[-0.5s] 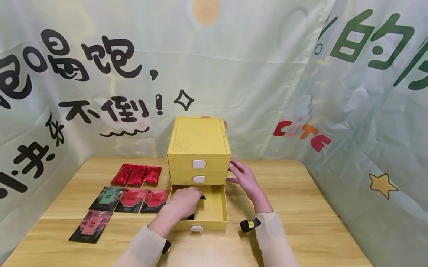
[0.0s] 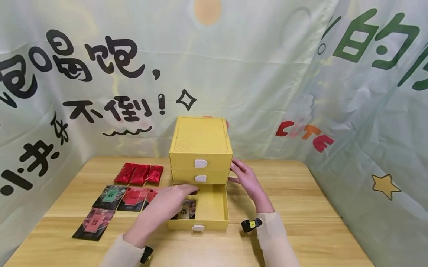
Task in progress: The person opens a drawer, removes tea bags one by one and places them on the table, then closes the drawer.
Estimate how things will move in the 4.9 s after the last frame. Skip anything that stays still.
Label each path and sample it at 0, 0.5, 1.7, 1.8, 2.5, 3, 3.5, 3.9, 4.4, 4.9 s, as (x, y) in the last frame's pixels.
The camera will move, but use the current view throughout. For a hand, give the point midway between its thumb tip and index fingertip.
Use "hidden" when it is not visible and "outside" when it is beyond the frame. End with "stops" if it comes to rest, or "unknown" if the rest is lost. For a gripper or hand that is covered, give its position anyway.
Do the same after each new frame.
pink and black tea bag: (191, 193) (159, 203) (127, 224) (125, 225) (126, 227) (121, 225) stops
left hand: (192, 193) (161, 196) unknown

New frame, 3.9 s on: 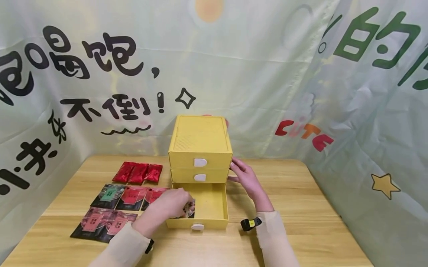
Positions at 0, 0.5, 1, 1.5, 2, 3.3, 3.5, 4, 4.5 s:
beige and black tea bag: (187, 209) (189, 207) (190, 204) (187, 196) (170, 196) (150, 225) (150, 227) (150, 228) (147, 225)
left hand: (188, 214) (188, 213) (189, 212) (190, 199) (175, 195) (156, 228) (159, 232) (163, 232) (194, 225)

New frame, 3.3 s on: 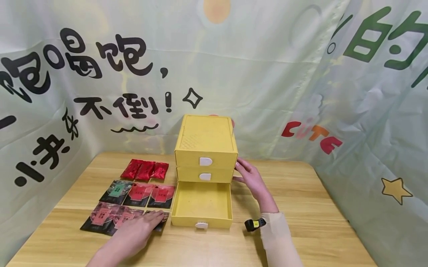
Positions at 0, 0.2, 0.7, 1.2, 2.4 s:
yellow drawer with white handle: (202, 205) (202, 205) (202, 205) (202, 205) (204, 196)
left hand: (161, 225) (164, 229) (167, 229) (199, 223) (209, 209)

